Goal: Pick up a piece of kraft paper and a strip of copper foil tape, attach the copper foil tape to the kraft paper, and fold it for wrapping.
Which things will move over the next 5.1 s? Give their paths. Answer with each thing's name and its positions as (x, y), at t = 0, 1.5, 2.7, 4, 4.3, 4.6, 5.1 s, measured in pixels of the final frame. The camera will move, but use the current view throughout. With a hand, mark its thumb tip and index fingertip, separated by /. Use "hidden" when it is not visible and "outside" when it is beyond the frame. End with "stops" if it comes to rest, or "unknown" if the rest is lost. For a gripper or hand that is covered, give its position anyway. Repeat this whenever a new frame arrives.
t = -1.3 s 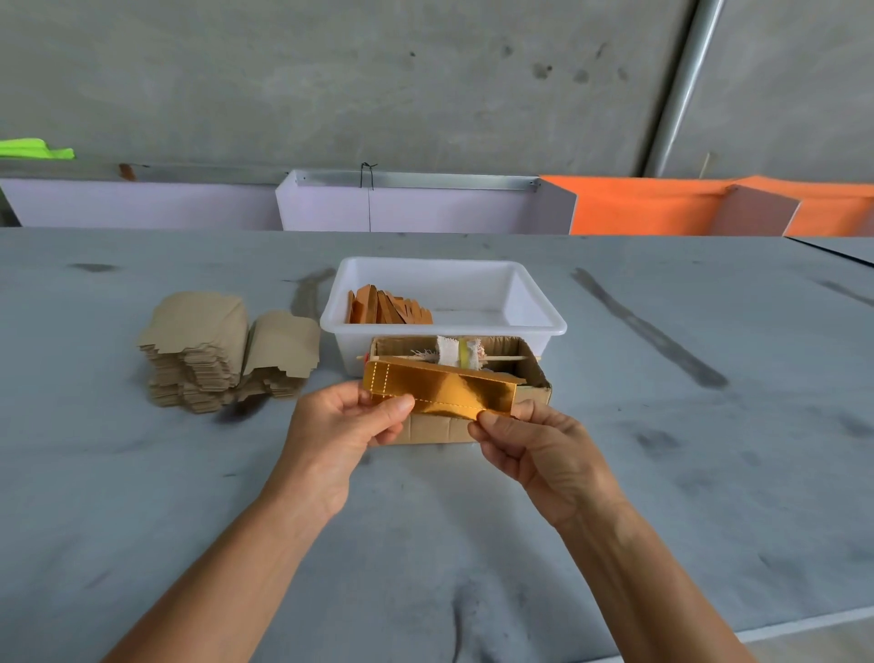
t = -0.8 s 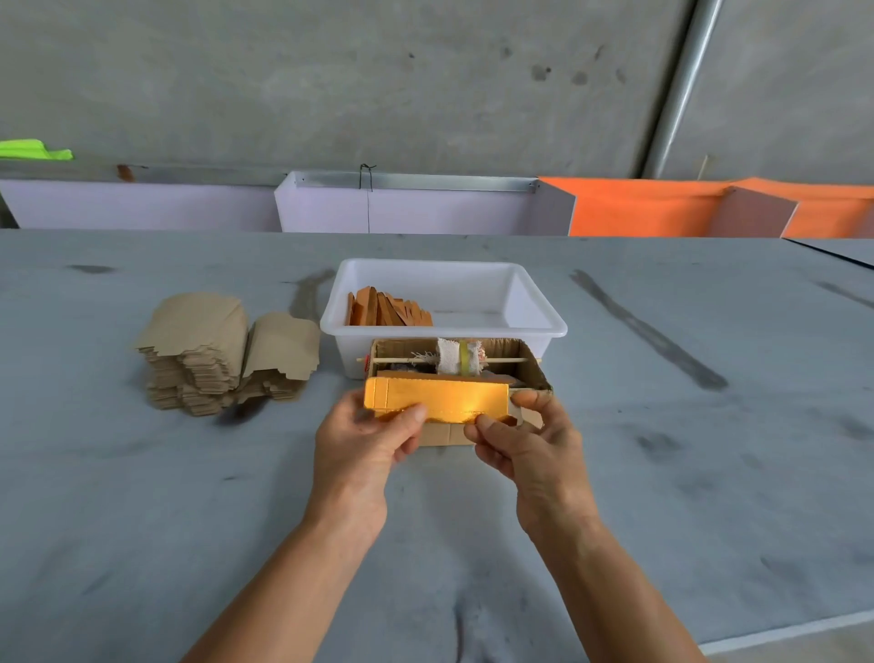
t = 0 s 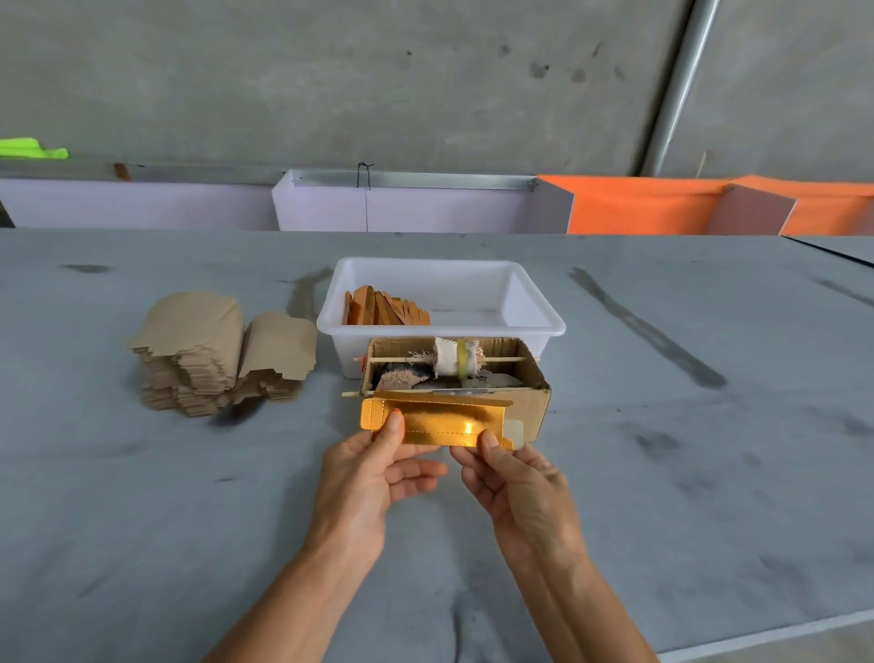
copper foil kraft card: (438, 421) (457, 445) (422, 409) (417, 419) (417, 418) (421, 409) (419, 409)
left hand: (400, 412)/(421, 426) (451, 450)/(450, 446) (415, 421)/(413, 419) (411, 428)/(405, 427) (415, 426)/(406, 425) (417, 415)/(410, 419) (413, 416)/(408, 418)
right hand: (475, 438)/(472, 431) (459, 451)/(460, 461) (479, 408)/(471, 418) (467, 374)/(483, 365) (466, 368)/(482, 363) (472, 369)/(477, 362) (470, 363)/(480, 350)

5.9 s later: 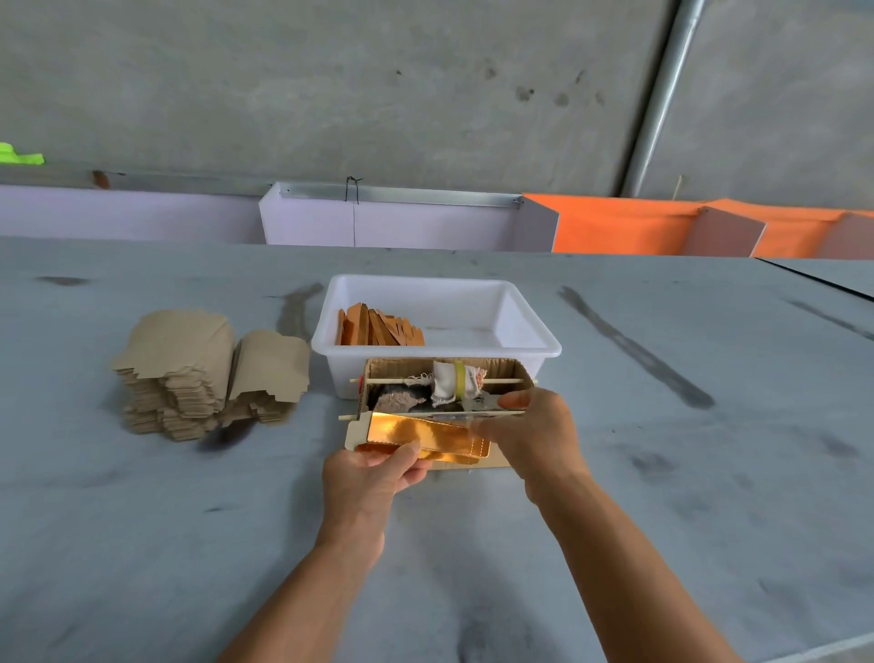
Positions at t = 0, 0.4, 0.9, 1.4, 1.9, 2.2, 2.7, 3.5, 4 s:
copper foil kraft card: (422, 439) (423, 442) (422, 451) (414, 450) (407, 448) (407, 447) (409, 450) (403, 466) (412, 446)
small clear tape strip: (471, 422) (471, 424) (478, 430) (453, 443) (430, 457) hidden hidden hidden hidden
right hand: (467, 420)/(492, 399) (468, 427)/(494, 406) (479, 434)/(499, 419) (448, 454)/(463, 453) (426, 469)/(430, 464) (424, 472)/(428, 461) (422, 470)/(427, 453) (419, 491)/(436, 460) (434, 488)/(476, 469)

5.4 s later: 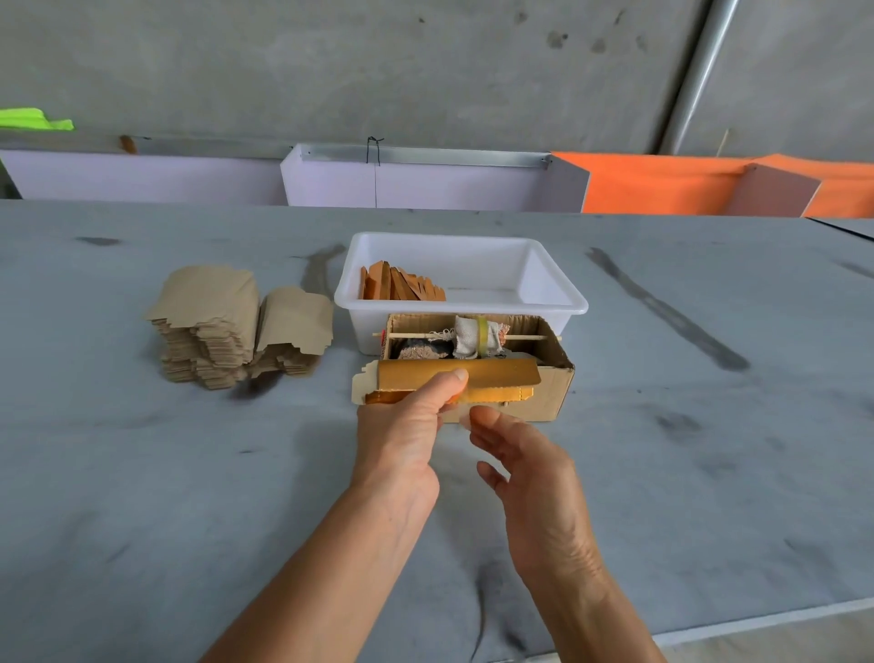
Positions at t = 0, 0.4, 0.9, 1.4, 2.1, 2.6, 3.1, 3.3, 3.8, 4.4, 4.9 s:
copper foil kraft card: (451, 380) (452, 386) (452, 403) (453, 420) (457, 419) (462, 411) (430, 311) (421, 284) (399, 258) (358, 262) hidden
left hand: (463, 369)/(442, 367) (465, 377)/(446, 376) (461, 391)/(438, 389) (465, 411)/(437, 402) (447, 418)/(435, 422) (433, 417)/(420, 415) (397, 334)/(394, 338) (386, 321)/(393, 311) (369, 272)/(373, 262) (335, 315)/(352, 300) (250, 364)/(263, 331)
right hand: (491, 422)/(465, 413) (459, 429)/(459, 432) (456, 424)/(454, 433) (450, 450)/(452, 444) (459, 412)/(464, 419) (461, 406)/(471, 421) (415, 344)/(419, 348) (422, 324)/(414, 321) (416, 278)/(408, 270) (359, 271)/(361, 282) (294, 342)/(298, 338)

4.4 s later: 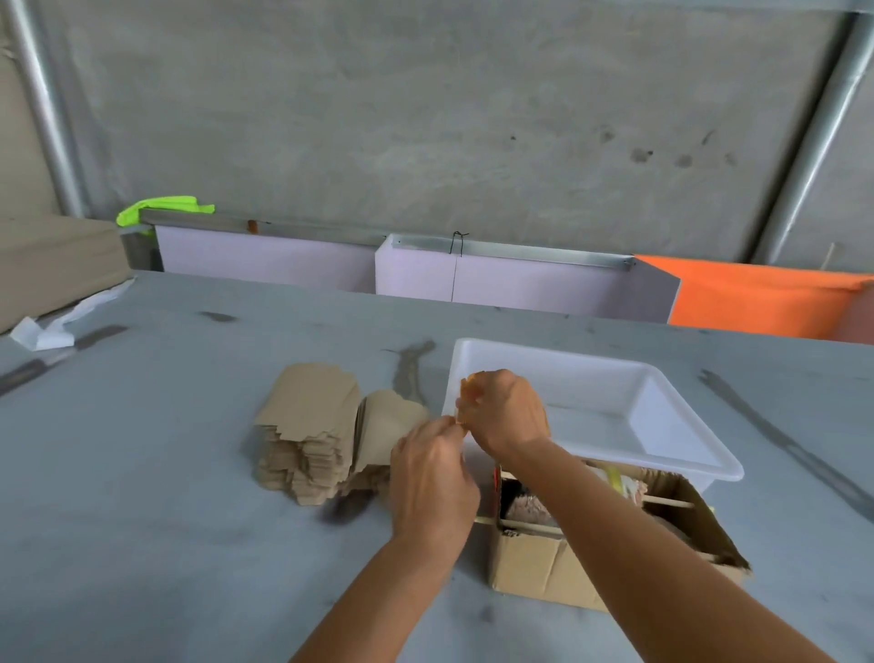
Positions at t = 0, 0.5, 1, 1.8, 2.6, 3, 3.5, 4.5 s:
copper foil kraft card: (386, 427) (386, 427) (390, 432) (526, 514) outside outside outside outside
left hand: (445, 452)/(464, 434) (351, 502)/(368, 463) (339, 510)/(353, 476) (464, 472)/(459, 456) outside outside outside outside
right hand: (469, 397)/(469, 408) (391, 468)/(394, 461) (388, 479)/(388, 482) (581, 531)/(597, 548) outside outside outside outside

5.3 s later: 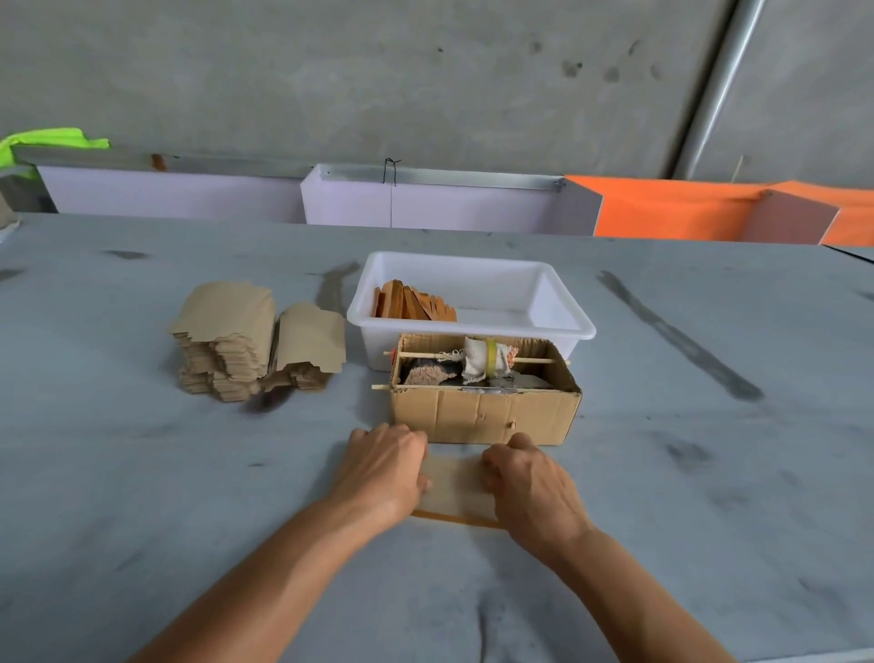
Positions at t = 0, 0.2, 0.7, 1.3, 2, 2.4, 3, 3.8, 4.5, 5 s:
copper foil kraft card: (456, 489) (459, 491) (457, 498) (456, 498) (459, 502) (459, 500) (451, 504) (473, 445) (480, 420) (489, 413)
left hand: (436, 462)/(425, 442) (434, 466)/(430, 455) (443, 469)/(433, 445) (434, 453)/(445, 444) (404, 469)/(444, 465) (435, 458)/(450, 448) (444, 558)/(434, 492) (427, 442)/(425, 447) (448, 421)/(446, 430) (447, 419)/(448, 412)
right hand: (497, 461)/(488, 462) (483, 469)/(476, 449) (488, 474)/(477, 452) (485, 456)/(470, 457) (499, 478)/(473, 484) (496, 472)/(467, 469) (493, 543)/(494, 500) (514, 446)/(514, 433) (520, 424)/(516, 428) (527, 423)/(517, 421)

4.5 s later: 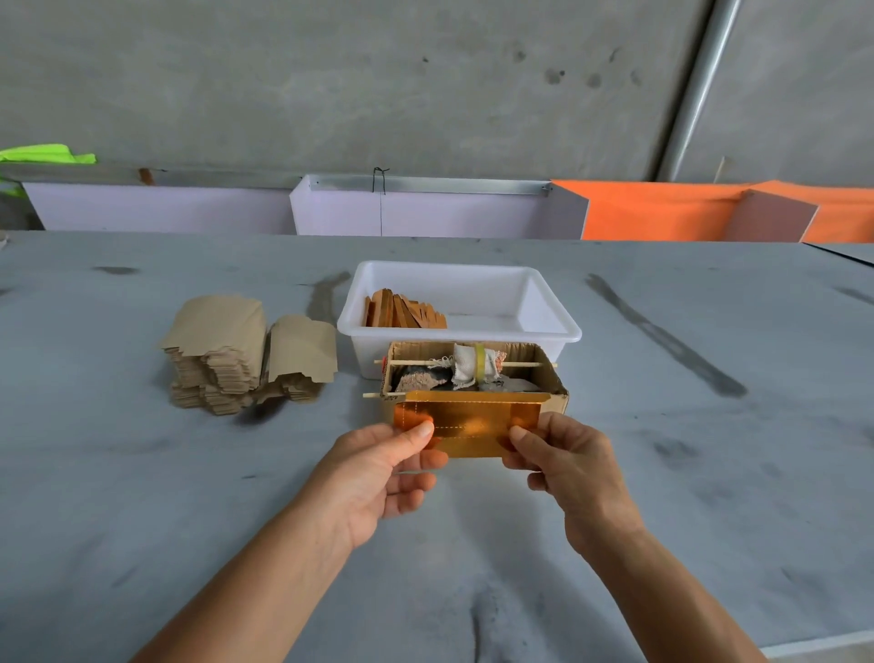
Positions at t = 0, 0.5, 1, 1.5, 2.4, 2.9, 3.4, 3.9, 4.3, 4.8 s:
copper foil kraft card: (468, 424) (477, 416) (456, 417) (455, 418) (465, 429) (475, 435) (466, 444) (469, 442) (469, 454) (462, 435)
left hand: (437, 425)/(436, 434) (435, 423)/(437, 417) (421, 426)/(422, 429) (423, 423)/(410, 407) (442, 444)/(434, 431) (439, 441)/(448, 442) (446, 465)/(437, 432) (467, 458)/(463, 447) (457, 489)/(461, 453) (455, 454)/(449, 449)
right hand: (508, 427)/(504, 430) (514, 425)/(505, 423) (496, 442)/(499, 447) (493, 439)/(524, 412) (483, 440)/(492, 433) (478, 446)/(470, 430) (467, 464)/(455, 456) (462, 455)/(466, 463) (475, 458)/(485, 461) (479, 449)/(472, 455)

